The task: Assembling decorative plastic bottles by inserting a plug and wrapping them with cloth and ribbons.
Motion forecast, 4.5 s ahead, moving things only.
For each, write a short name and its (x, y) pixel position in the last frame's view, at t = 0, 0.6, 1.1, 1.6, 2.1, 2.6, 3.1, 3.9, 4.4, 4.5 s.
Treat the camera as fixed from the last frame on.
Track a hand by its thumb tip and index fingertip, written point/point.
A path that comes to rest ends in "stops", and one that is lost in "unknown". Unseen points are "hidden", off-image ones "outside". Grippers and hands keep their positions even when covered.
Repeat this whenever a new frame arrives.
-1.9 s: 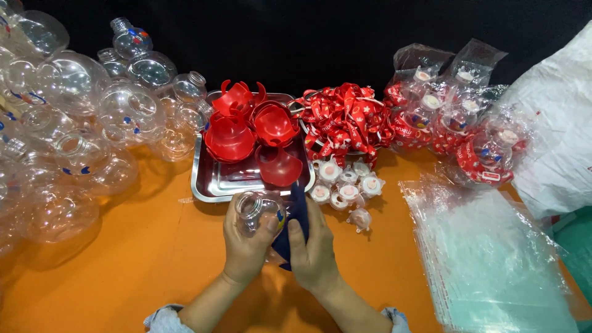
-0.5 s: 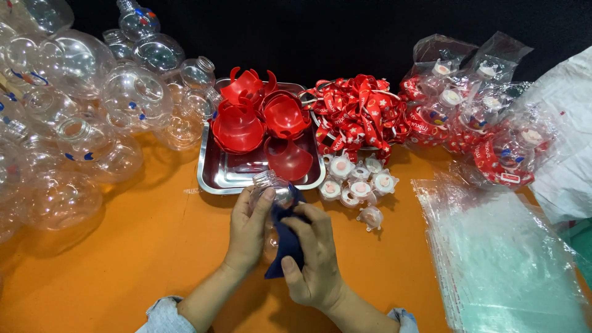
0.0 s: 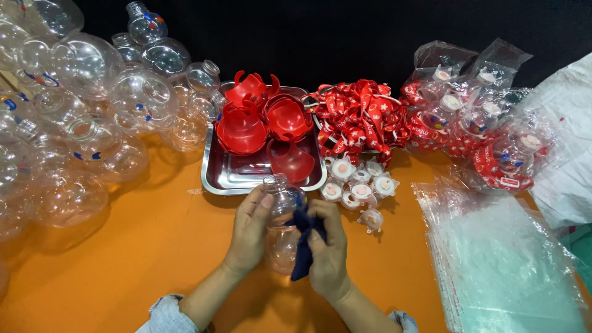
clear snowman-shaped plastic bottle: (284, 227) (287, 229) (293, 229) (283, 221) (281, 214) (280, 214) (291, 234) (292, 223) (281, 208) (281, 208)
navy blue cloth: (304, 240) (319, 238) (323, 228) (303, 229) (299, 236) (286, 245) (315, 242) (312, 235) (301, 227) (305, 227)
left hand: (271, 196)/(282, 185) (255, 211)/(256, 187) (255, 196)/(277, 174) (276, 203)/(272, 175) (274, 203)/(273, 188) (268, 200)/(278, 187) (272, 202)/(287, 189) (300, 222)/(279, 190) (286, 208)/(265, 185) (287, 210)/(265, 184)
right hand: (311, 230)/(304, 218) (322, 221)/(308, 223) (331, 213)/(311, 216) (298, 230)/(295, 205) (287, 244)/(302, 218) (294, 249)/(289, 231) (312, 222)/(303, 215) (312, 222)/(300, 201) (303, 240)/(313, 203) (301, 241)/(319, 199)

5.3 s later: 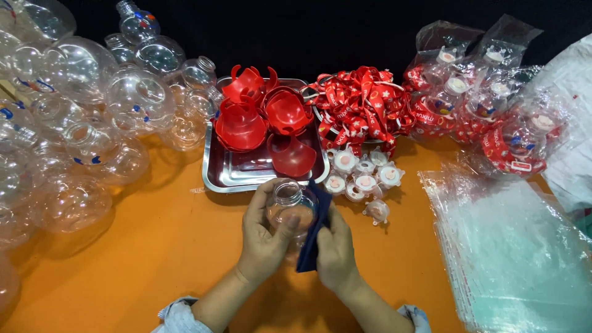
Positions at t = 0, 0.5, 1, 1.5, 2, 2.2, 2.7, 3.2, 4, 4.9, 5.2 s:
clear snowman-shaped plastic bottle: (291, 218) (294, 213) (307, 230) (309, 233) (300, 221) (291, 242) (295, 251) (303, 235) (291, 215) (299, 234) (298, 234)
navy blue cloth: (314, 227) (308, 227) (326, 211) (322, 195) (315, 193) (302, 204) (299, 212) (315, 209) (307, 210) (320, 228) (319, 229)
left hand: (295, 213)/(286, 180) (276, 200)/(290, 176) (314, 253)/(310, 186) (317, 251)/(301, 190) (316, 226)/(307, 182) (314, 235)/(309, 201) (306, 261)/(291, 172) (303, 245)/(293, 167) (301, 212)/(286, 176) (287, 206)/(307, 189) (288, 208)/(305, 189)
right hand: (316, 221)/(301, 203) (297, 233)/(319, 187) (342, 202)/(328, 178) (347, 201)/(329, 184) (321, 217)/(328, 180) (303, 238)/(293, 201) (308, 214)/(294, 212) (334, 204)/(315, 189) (309, 217)/(300, 208) (341, 203)/(292, 204) (341, 207)/(289, 213)

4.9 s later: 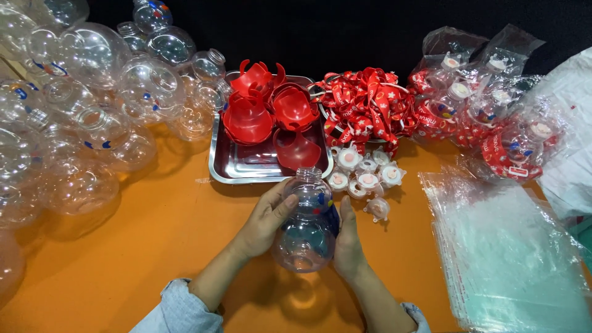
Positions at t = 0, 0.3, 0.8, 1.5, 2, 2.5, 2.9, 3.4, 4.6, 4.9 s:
clear snowman-shaped plastic bottle: (305, 225) (304, 224) (301, 211) (291, 200) (298, 225) (300, 230) (301, 217) (296, 230) (289, 231) (304, 246)
navy blue cloth: (326, 220) (325, 221) (322, 218) (312, 220) (321, 230) (323, 244) (312, 256) (328, 232) (319, 250) (315, 264)
left hand: (296, 197)/(314, 182) (297, 199)/(313, 182) (306, 207)/(296, 170) (301, 201)/(297, 169) (287, 209)/(292, 159) (289, 210)/(308, 185) (299, 210)/(296, 174) (284, 203)/(287, 180) (257, 188)/(285, 191) (287, 207)/(300, 196)
right hand: (346, 197)/(299, 196) (347, 200)/(295, 205) (333, 206)/(299, 195) (294, 240)/(314, 211) (312, 228)/(312, 211) (335, 218)/(312, 220) (337, 233)/(307, 222) (344, 231)/(339, 214) (338, 243)/(316, 214) (346, 240)/(304, 237)

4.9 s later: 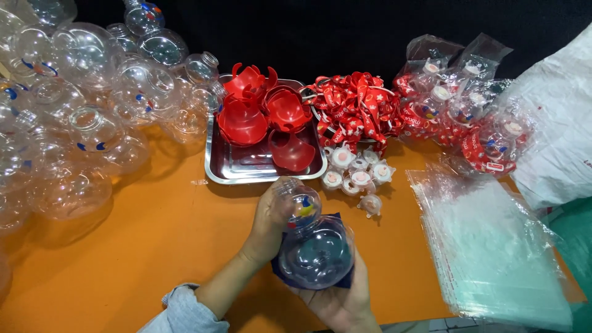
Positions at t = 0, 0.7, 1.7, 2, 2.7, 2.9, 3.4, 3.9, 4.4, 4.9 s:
clear snowman-shaped plastic bottle: (310, 239) (313, 244) (330, 246) (330, 254) (333, 248) (341, 247) (341, 245) (336, 229) (334, 245) (341, 228)
navy blue cloth: (319, 257) (340, 238) (355, 218) (345, 225) (355, 246) (358, 261) (367, 258) (340, 259) (354, 260) (337, 269)
left hand: (295, 200)/(304, 191) (325, 229)/(319, 204) (339, 271)/(332, 180) (338, 277)/(325, 182) (335, 266)/(325, 183) (347, 269)/(332, 185) (350, 265)/(352, 205) (336, 232)/(334, 196) (330, 231)/(343, 205) (340, 235)/(331, 187)
right hand: (348, 232)/(307, 232) (331, 246)/(333, 240) (344, 229)/(356, 203) (332, 233)/(334, 216) (343, 286)/(343, 249) (356, 280)/(355, 251) (367, 256)/(353, 234) (334, 290)/(331, 251) (365, 244)/(350, 229) (369, 227)/(342, 212)

